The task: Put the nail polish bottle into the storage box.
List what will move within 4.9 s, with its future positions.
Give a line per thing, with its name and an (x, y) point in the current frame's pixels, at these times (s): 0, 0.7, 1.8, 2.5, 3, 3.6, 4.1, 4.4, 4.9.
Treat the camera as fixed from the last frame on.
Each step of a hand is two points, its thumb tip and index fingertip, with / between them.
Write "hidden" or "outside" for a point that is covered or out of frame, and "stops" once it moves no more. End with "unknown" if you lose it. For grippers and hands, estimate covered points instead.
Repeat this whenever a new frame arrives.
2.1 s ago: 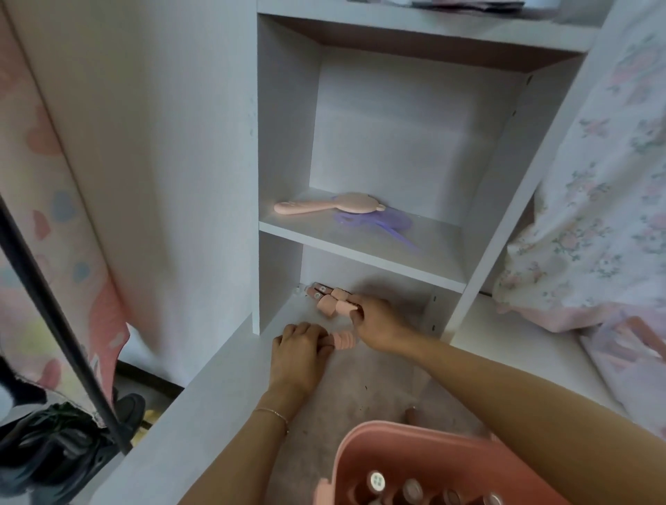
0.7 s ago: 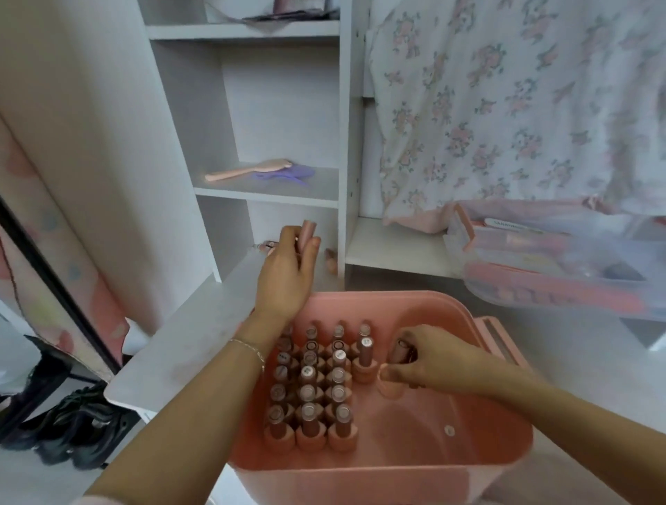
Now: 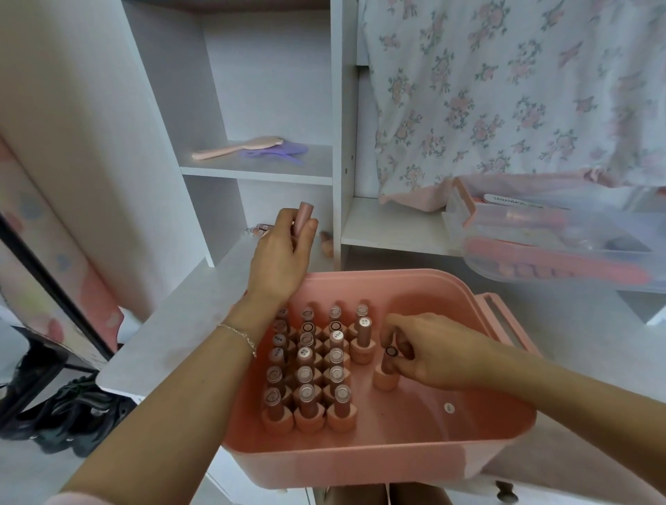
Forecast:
peach nail polish bottle: (387, 371) (383, 369) (364, 358) stops
peach nail polish bottle: (301, 222) (301, 222) (300, 223) (304, 223) (352, 255) (385, 357) (377, 381) (373, 379) (365, 374)
left hand: (310, 216)/(304, 218) (310, 216)/(306, 218) (309, 216)/(305, 217) (314, 218)/(311, 218) (364, 276)/(369, 254) (343, 271)/(335, 283) (342, 266)/(327, 282) stops
right hand: (382, 356)/(380, 343) (378, 352)/(375, 347) (357, 336)/(350, 327) (354, 336)/(352, 320) (363, 252)/(361, 232) (384, 335)/(382, 331) (374, 362)/(364, 355) (372, 361)/(365, 354) (360, 356)/(360, 347)

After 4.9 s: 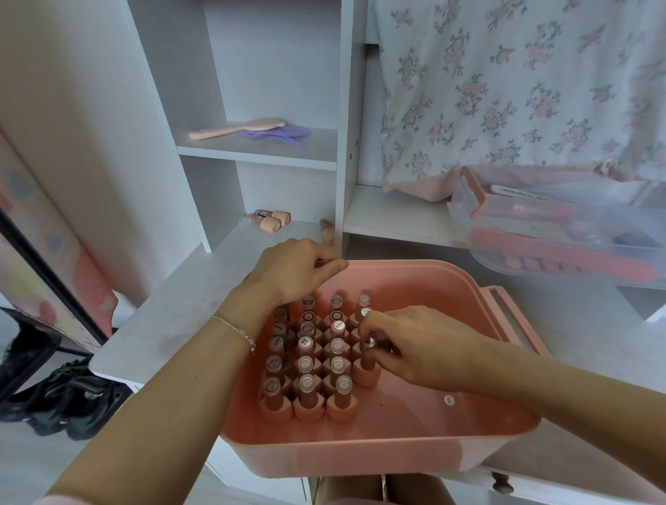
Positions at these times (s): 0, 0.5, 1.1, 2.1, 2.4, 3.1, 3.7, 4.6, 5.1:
peach nail polish bottle: (327, 231) (327, 231) (327, 231) (299, 234) (285, 227) (315, 206) (396, 347) (396, 398) (380, 391)
peach nail polish bottle: (267, 222) (267, 222) (267, 222) (269, 225) (263, 231) (262, 197) (314, 206) (315, 226) (316, 229)
left hand: (345, 254)/(326, 269) (346, 254)/(328, 269) (334, 240)/(331, 243) (273, 225)/(264, 210) (263, 226)/(256, 230) (269, 200)/(260, 192) (313, 179)/(316, 194) (323, 213)/(310, 224) (326, 214)/(313, 225)
right hand: (361, 346)/(361, 337) (362, 350)/(360, 340) (366, 248)/(350, 233) (299, 240)/(295, 231) (278, 218)/(270, 218) (292, 166)/(292, 192) (391, 343)/(401, 339) (398, 391)/(382, 383) (377, 378)/(369, 365)

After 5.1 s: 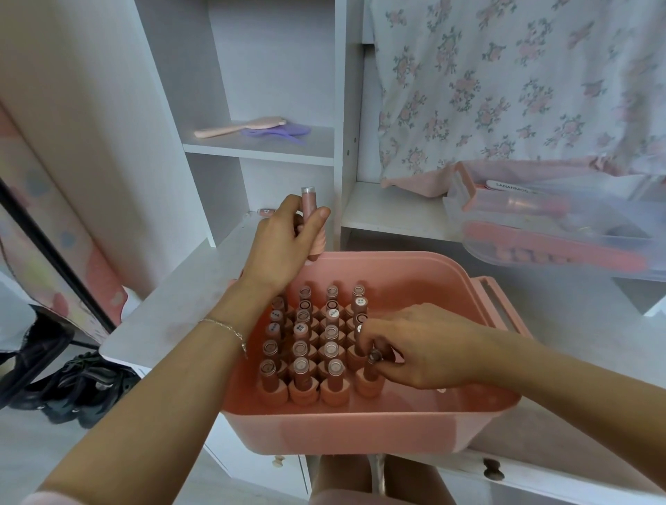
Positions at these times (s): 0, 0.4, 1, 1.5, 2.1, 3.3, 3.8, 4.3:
peach nail polish bottle: (370, 375) (363, 367) stops
peach nail polish bottle: (312, 221) (314, 220) (315, 222) (353, 242) (392, 277) (366, 385) stops
left hand: (321, 206)/(309, 217) (322, 206)/(310, 217) (323, 205)/(314, 216) (370, 260)/(368, 257) (338, 245)/(344, 233) (323, 247)/(331, 252) stops
right hand: (368, 362)/(360, 350) (363, 354)/(352, 343) (359, 357)/(347, 341) (371, 243)/(366, 211) (396, 252)/(392, 248) (365, 376)/(360, 362) (368, 377)/(368, 364) (372, 374)/(359, 356)

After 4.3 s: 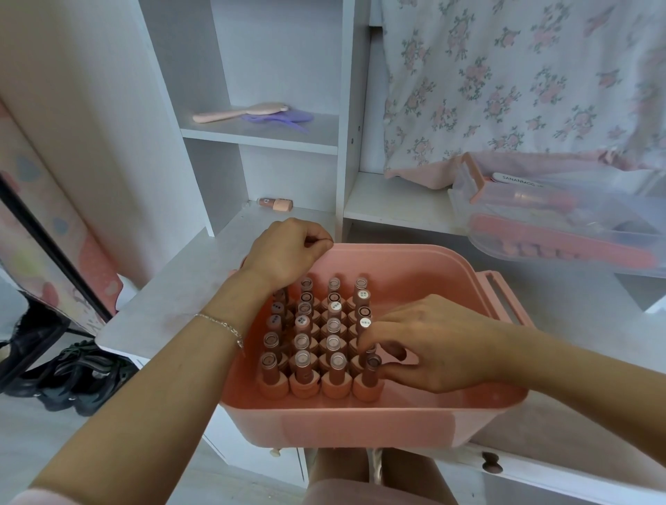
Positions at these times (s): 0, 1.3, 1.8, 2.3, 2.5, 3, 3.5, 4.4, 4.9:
peach nail polish bottle: (278, 204) (278, 204) (267, 197) (247, 203) (252, 188) (359, 189) (362, 197) (398, 282) (397, 298)
peach nail polish bottle: hidden hidden (325, 261) (325, 261) (325, 261) hidden hidden (358, 205) (348, 212)
left hand: (326, 239)/(334, 243) (261, 216)/(261, 214) (245, 251)/(237, 234) (243, 252)/(233, 236) (242, 250)/(238, 241) (331, 264)/(341, 256) (333, 266)/(331, 263) (360, 171)/(379, 161) (351, 181)/(365, 166)
right hand: (375, 368)/(362, 349) (328, 213)/(313, 194) (264, 203)/(266, 190) (250, 209)/(254, 209) (250, 194)/(256, 199) (351, 181)/(355, 201) (353, 193)/(357, 210) (395, 287)/(402, 279) (392, 289)/(394, 281)

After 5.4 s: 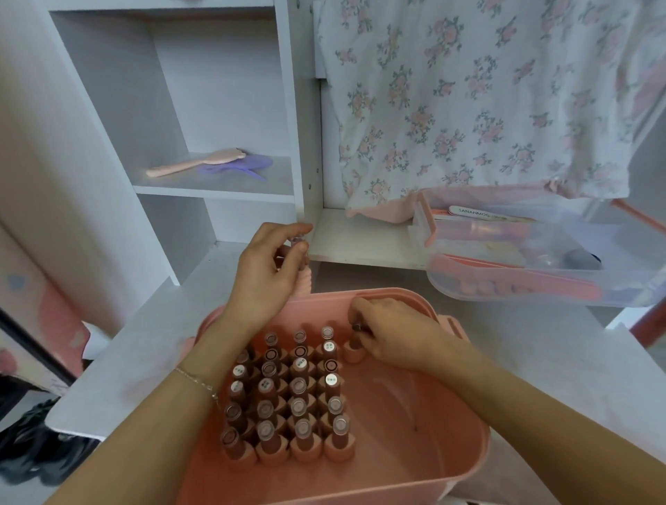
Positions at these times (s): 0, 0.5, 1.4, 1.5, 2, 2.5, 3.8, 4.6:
peach nail polish bottle: (299, 268) (300, 269) (328, 278) (330, 282) (375, 338) (366, 370) (352, 366) (352, 366)
left hand: (298, 239)/(313, 223) (300, 241)/(314, 225) (333, 255)/(340, 232) (340, 260)/(346, 237) (344, 287)/(348, 272) (338, 288)/(333, 299) stops
right hand: (355, 330)/(355, 321) (355, 329)/(353, 322) (335, 294)/(333, 272) (329, 294)/(328, 277) (372, 344)/(379, 336) (367, 358)/(367, 357) (353, 329)/(350, 330) (351, 328)/(347, 325)

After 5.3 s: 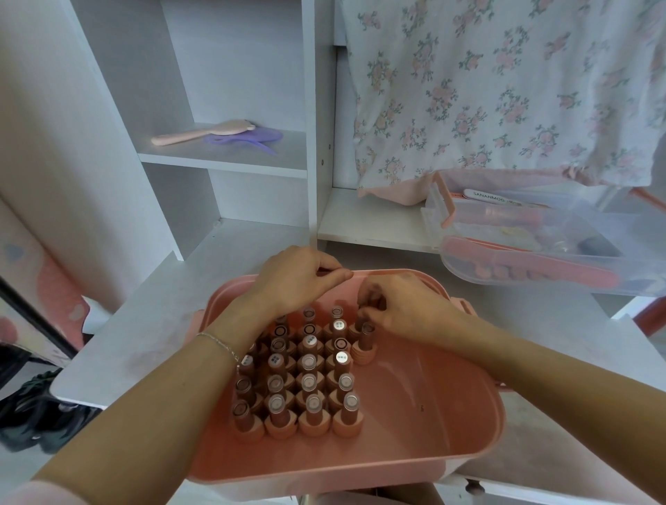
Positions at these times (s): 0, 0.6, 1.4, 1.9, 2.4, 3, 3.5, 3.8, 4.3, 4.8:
pink plastic storage box: (346, 381) (332, 383) (199, 361) (178, 360) (180, 358) (263, 362) (315, 364) (322, 363) stops
peach nail polish bottle: (359, 321) (333, 308) stops
peach nail polish bottle: hidden hidden (393, 294) (386, 279) (374, 266) (377, 299) (357, 337) (357, 359) (355, 359) (346, 349)
left hand: (349, 269)/(347, 277) (343, 273)/(343, 279) (257, 261)/(264, 264) (270, 258)/(272, 264) (272, 256)/(274, 262) (330, 251)/(322, 258) (348, 254)/(349, 253) (328, 253)/(330, 254) stops
right hand: (360, 307)/(357, 305) (393, 280)/(385, 269) (324, 273)/(321, 252) (369, 294)/(367, 270) (362, 261)/(351, 257) (369, 303)/(345, 286) (355, 323)/(348, 308) (360, 344)/(351, 330) (352, 342)/(340, 324) (346, 330)/(339, 318)

